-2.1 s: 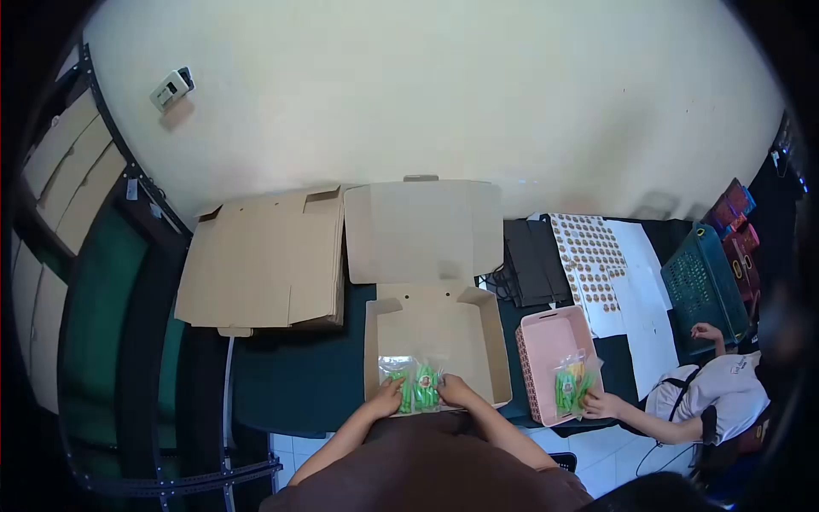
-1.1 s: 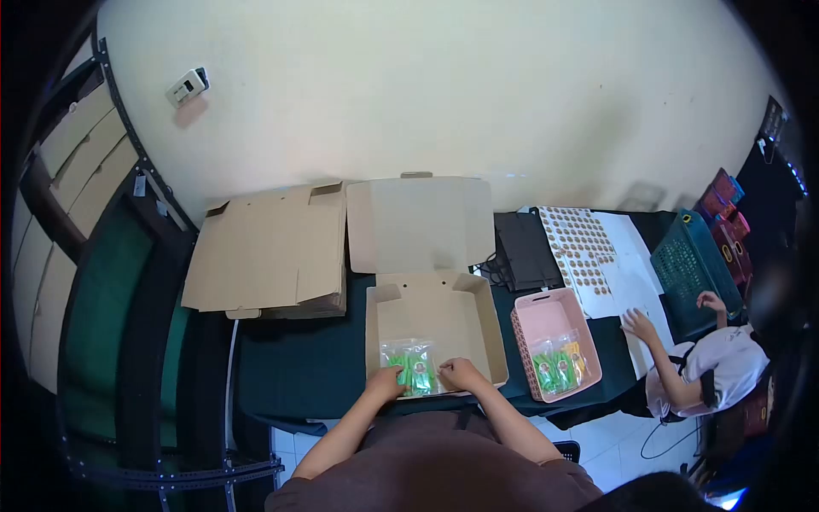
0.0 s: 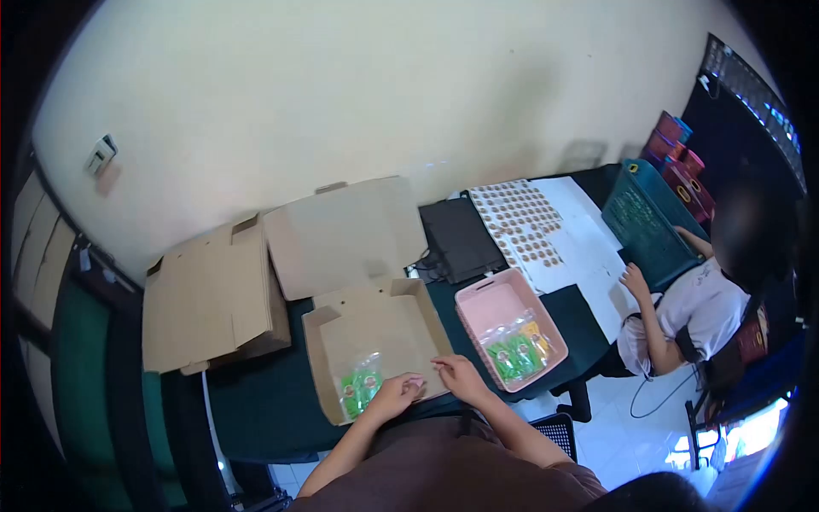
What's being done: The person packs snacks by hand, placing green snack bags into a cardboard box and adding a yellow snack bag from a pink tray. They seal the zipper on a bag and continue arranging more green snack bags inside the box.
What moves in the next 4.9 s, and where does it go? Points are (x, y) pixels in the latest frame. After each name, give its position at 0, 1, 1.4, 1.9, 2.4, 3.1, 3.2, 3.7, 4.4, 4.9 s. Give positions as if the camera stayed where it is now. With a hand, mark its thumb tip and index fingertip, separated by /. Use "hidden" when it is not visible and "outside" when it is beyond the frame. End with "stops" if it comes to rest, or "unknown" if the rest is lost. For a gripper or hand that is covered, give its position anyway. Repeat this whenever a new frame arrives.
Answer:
green snack bag: (504, 358) (512, 348) (492, 308) (449, 319) (355, 352) (330, 344) (330, 337) (337, 331) (348, 329) (339, 336)
left hand: (418, 385)/(421, 377) (508, 344)/(513, 347) (493, 315)/(481, 302) (448, 325)/(441, 318) (353, 355)/(349, 354) (318, 348)/(320, 342) (322, 343)/(319, 334) (326, 333)/(330, 329) (353, 348)/(338, 325) (329, 343)/(327, 331)
right hand: (441, 368)/(436, 361) (517, 348)/(517, 347) (510, 313)/(506, 315) (460, 320)/(451, 315) (369, 349)/(360, 343) (337, 336)/(336, 326) (334, 337)/(332, 327) (340, 329)/(337, 330) stops

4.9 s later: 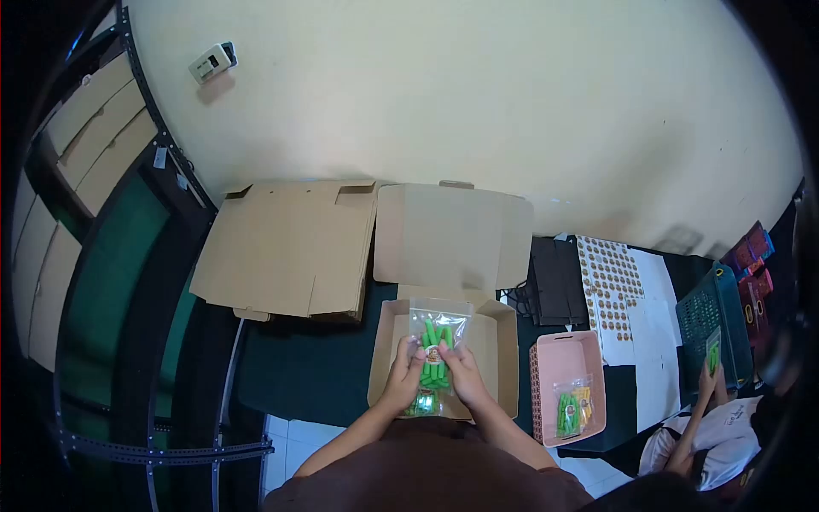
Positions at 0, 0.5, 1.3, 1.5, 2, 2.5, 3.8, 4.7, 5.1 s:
green snack bag: (436, 348) (449, 360) (461, 353) (442, 366) (438, 375) (433, 393) (447, 391) (458, 396) (458, 396)
left hand: (426, 353)/(424, 338) (448, 385)/(435, 347) (414, 362)/(422, 339) (441, 388)/(441, 345) (436, 382)/(442, 370) (413, 380)/(416, 374) (410, 394)/(403, 386) (558, 423)/(566, 400) (564, 414)/(559, 410)
right hand: (442, 347)/(434, 338) (463, 339)/(460, 330) (486, 343)/(476, 329) (450, 368)/(445, 345) (447, 374)/(444, 357) (462, 374)/(441, 380) (463, 391)/(468, 394) (565, 418)/(573, 409) (566, 412)/(583, 402)

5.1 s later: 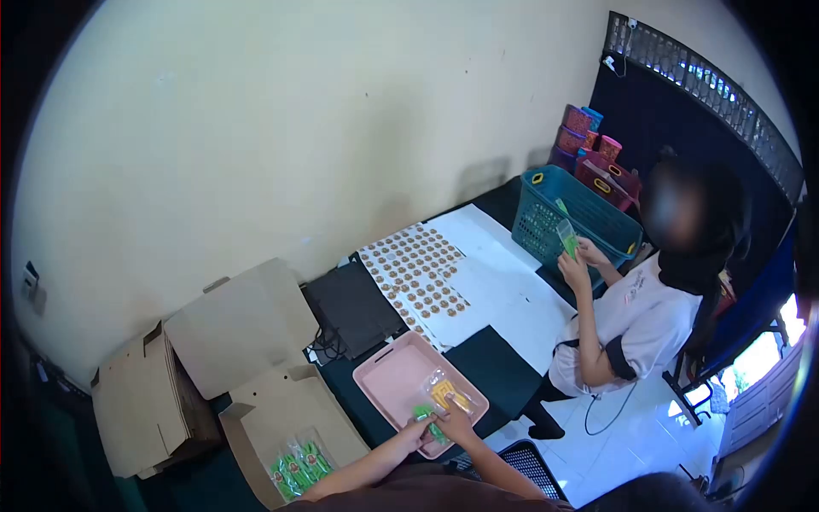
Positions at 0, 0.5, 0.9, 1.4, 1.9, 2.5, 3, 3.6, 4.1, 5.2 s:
green snack bag: (429, 421) (289, 440) (209, 489) (179, 506) (149, 478) (161, 473) stops
left hand: (435, 417)/(431, 415) (304, 439)/(301, 429) (247, 479)/(240, 470) (220, 493)/(218, 482) (204, 461)/(195, 444) (243, 479)/(218, 447) (249, 483)/(221, 448) (227, 465)/(224, 452) (225, 468)/(228, 454) (242, 474)/(230, 449)
right hand: (435, 415)/(449, 395) (322, 434)/(319, 431) (255, 473)/(256, 469) (226, 484)/(226, 482) (212, 453)/(212, 445) (228, 456)/(229, 444) (235, 443)/(232, 439) (234, 458)/(229, 441) stops

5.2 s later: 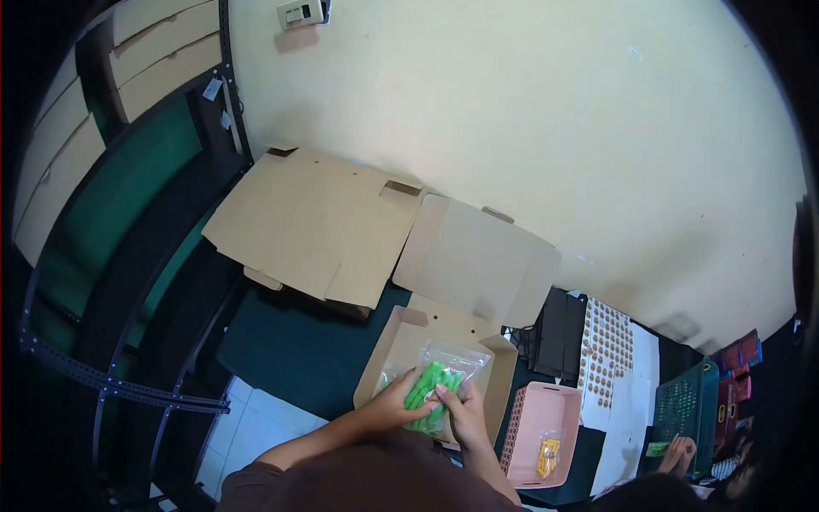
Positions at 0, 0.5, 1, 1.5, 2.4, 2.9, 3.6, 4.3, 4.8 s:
green snack bag: hidden hidden hidden hidden (401, 414) (401, 414) (395, 387) stops
green snack bag: (438, 387) (425, 382) (409, 411) (433, 389) (431, 407) (432, 404) (478, 406) (450, 416) (455, 414)
left hand: (436, 407)/(431, 369) (412, 377)/(422, 365) (417, 381)/(416, 383) (430, 402)/(435, 372) (418, 391)/(420, 391) (419, 379)/(424, 380) (405, 407)/(401, 395) (390, 402)/(397, 393) (394, 402)/(394, 383)
right hand: (439, 388)/(441, 371) (439, 383)/(439, 365) (438, 391)/(431, 393) (432, 392)/(443, 366) (452, 386)/(439, 386) (461, 388)/(440, 380) (477, 404)/(487, 405) (449, 427)/(464, 420) (423, 418)/(437, 395)

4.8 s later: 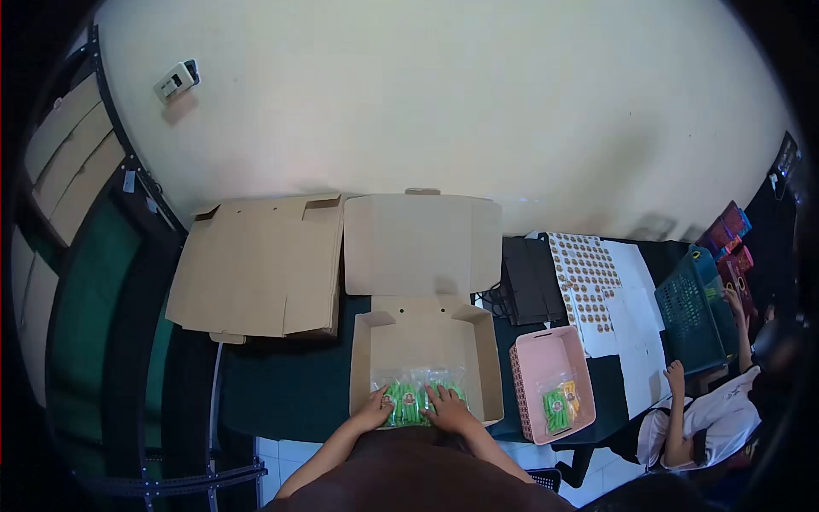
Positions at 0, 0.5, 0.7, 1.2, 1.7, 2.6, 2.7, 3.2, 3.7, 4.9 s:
green snack bag: (430, 392) (432, 387) (432, 391) (439, 400) (449, 398) (449, 398) (449, 398) hidden hidden hidden
green snack bag: (557, 407) (557, 407) (557, 407) (557, 407) (570, 404) (568, 371) (562, 363) (496, 383) (480, 363) (484, 380)
left hand: (392, 405)/(386, 387) (393, 403)/(389, 390) (393, 403)/(389, 393) (398, 404)/(399, 393) (525, 404)/(529, 397) (543, 376)/(552, 374) (526, 366)/(532, 362) (496, 386)/(489, 375) (478, 368)/(471, 358) (490, 396)/(479, 377)
right hand: (424, 410)/(430, 384) (405, 417)/(405, 398) (412, 412)/(412, 392) (438, 408)/(436, 388) (538, 394)/(541, 381) (573, 382)/(568, 376) (569, 375)/(563, 368) (503, 381)/(494, 373) (487, 368)/(478, 363) (491, 384)/(482, 374)

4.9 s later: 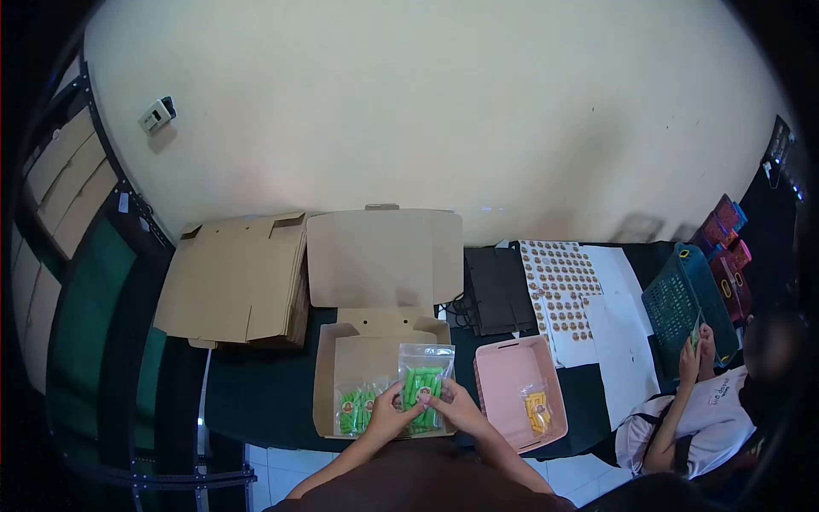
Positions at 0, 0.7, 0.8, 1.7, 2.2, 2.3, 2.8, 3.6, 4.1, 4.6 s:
green snack bag: (422, 389) (369, 402) (362, 403) (355, 377) (351, 373) (350, 375) (343, 379) (359, 391) (376, 403) (380, 386)
left hand: (427, 404)/(419, 386) (380, 417)/(371, 392) (373, 414)/(363, 391) (363, 391)/(356, 368) (354, 383)/(350, 367) (351, 384)/(347, 368) (347, 385)/(345, 371) (367, 403)/(360, 373) (362, 387)/(359, 385) (368, 391)/(372, 367)
right hand: (428, 393)/(422, 383) (382, 393)/(376, 396) (372, 392)/(367, 391) (357, 375)/(362, 362) (366, 374)/(361, 363) (367, 375)/(365, 364) (364, 379)/(355, 373) (367, 386)/(369, 371) (391, 390)/(380, 391) (399, 370)/(393, 358)

